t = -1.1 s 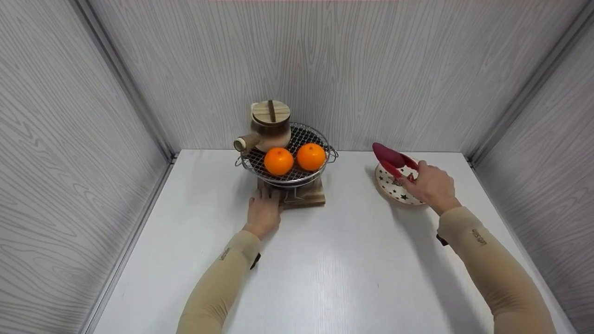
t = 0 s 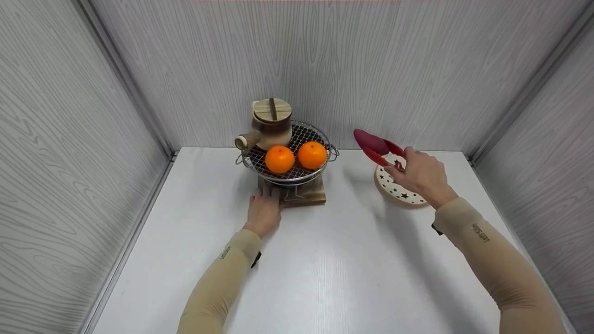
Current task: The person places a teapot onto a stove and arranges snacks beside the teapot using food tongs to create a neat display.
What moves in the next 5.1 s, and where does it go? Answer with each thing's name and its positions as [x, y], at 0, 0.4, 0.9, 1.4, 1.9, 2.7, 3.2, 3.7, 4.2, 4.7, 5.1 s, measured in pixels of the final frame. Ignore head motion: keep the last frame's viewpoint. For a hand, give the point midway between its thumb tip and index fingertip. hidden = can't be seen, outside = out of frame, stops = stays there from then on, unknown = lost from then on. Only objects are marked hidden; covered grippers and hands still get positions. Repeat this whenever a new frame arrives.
purple sweet potato: [370, 141] [365, 135] [350, 131] [334, 125] [321, 125] [312, 128] stops
red food tongs: [392, 157] [387, 153] [373, 147] [357, 140] [344, 139] [335, 138] [334, 138] [335, 137] [337, 136] [338, 135] [349, 131]
right hand: [391, 161] [386, 156] [372, 150] [356, 144] [343, 141] [333, 139] [333, 140] [332, 139] [335, 139] [335, 136] [345, 131]

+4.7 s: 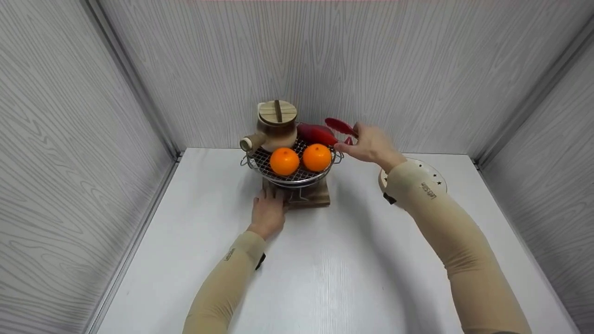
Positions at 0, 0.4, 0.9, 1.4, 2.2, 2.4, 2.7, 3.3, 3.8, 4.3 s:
red food tongs: [343, 137] [355, 133] [372, 134] [385, 140] [417, 151] [423, 153] [433, 159] [448, 174] [462, 186] [475, 199]
right hand: [340, 138] [350, 133] [365, 134] [380, 139] [410, 149] [417, 153] [426, 158] [443, 172] [459, 184] [470, 201]

